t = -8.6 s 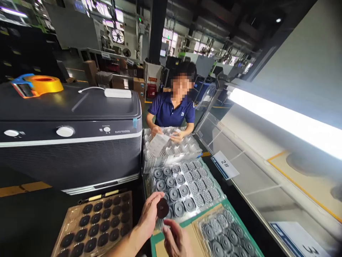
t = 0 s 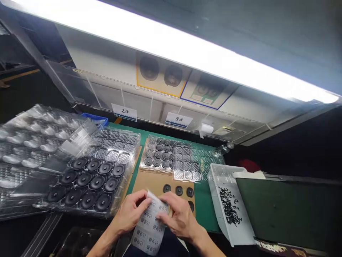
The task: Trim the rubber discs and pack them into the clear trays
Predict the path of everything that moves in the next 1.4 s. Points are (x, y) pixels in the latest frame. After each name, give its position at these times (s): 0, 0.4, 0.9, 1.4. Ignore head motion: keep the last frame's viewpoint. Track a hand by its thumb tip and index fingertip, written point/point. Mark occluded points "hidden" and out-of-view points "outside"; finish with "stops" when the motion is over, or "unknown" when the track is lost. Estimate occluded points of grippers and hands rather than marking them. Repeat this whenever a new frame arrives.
white label sheet: (150, 225) (181, 202) (201, 203) (197, 197)
left hand: (153, 198)/(149, 208) (182, 191)/(174, 194) (203, 191)/(194, 195) (203, 187)/(198, 191)
right hand: (161, 212)/(160, 201) (193, 187)/(187, 190) (209, 191)/(198, 192) (215, 203)/(206, 192)

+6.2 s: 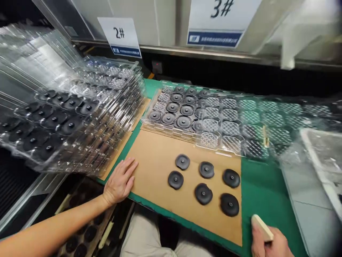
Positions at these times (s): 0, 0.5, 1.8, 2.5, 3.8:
cream trimming tool: hidden (254, 222) outside outside outside
black rubber disc: (175, 180) (175, 180) outside outside outside
left hand: (132, 177)/(138, 163) (136, 181)/(138, 169) outside unknown

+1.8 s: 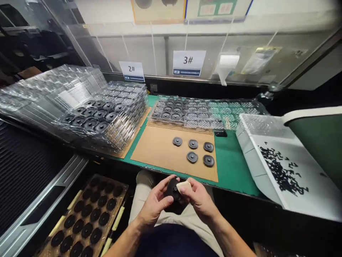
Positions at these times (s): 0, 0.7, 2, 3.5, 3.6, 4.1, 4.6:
cream trimming tool: (184, 186) (189, 200) (193, 207) (178, 191) (178, 190) (171, 189) (170, 194)
black rubber disc: (174, 190) (174, 201) (180, 201) (168, 189) (170, 192) (167, 189) (163, 190)
left hand: (173, 196)/(174, 177) (175, 211)/(173, 185) (175, 189)/(183, 187) (164, 188)/(167, 175) (165, 190)/(169, 179) (164, 196)/(163, 176) (158, 194)/(158, 176)
right hand: (180, 187)/(185, 191) (191, 208)/(184, 209) (196, 206)/(193, 210) (180, 191)/(179, 196) (180, 193)/(179, 197) (173, 193)/(171, 197) (173, 196)/(173, 202)

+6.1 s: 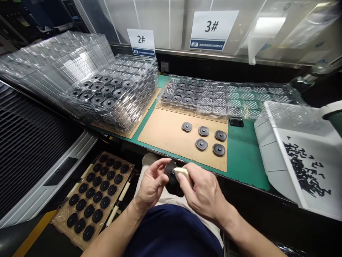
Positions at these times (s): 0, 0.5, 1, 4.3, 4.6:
cream trimming tool: (181, 171) (177, 176) (181, 170) (192, 152) (194, 154)
black rubber disc: (186, 127) (186, 127) (186, 127) (190, 124) (189, 143)
left hand: (168, 176)/(170, 161) (173, 182)/(166, 161) (165, 176)/(171, 160) (190, 131)/(193, 124) (194, 134)/(185, 142)
right hand: (182, 173)/(184, 181) (179, 179)/(177, 184) (184, 174)/(185, 180) (195, 155)/(191, 151) (196, 155)/(191, 156)

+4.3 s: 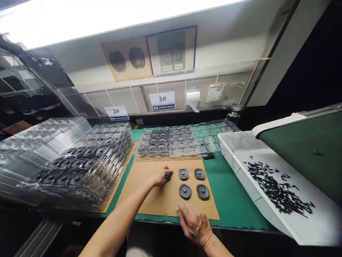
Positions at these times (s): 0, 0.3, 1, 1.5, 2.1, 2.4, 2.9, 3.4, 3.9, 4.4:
cream trimming tool: (178, 210) (180, 212) (175, 235) outside outside (176, 254) (172, 249) (166, 250) outside (161, 252)
black rubber disc: (168, 176) (167, 202) (168, 245) (160, 250) outside outside outside outside outside outside
left hand: (171, 183)/(173, 173) (172, 189)/(168, 199) outside/(164, 226) outside/(158, 227) (152, 244)/(160, 236) (158, 244)/(169, 242) (157, 241)/(168, 248) (156, 242)/(168, 249) (160, 240)/(169, 249) (157, 238)/outside
right hand: (183, 213)/(177, 208) (182, 215)/(179, 216) (174, 230)/(171, 241) outside outside outside outside outside outside (173, 255)/(167, 256)

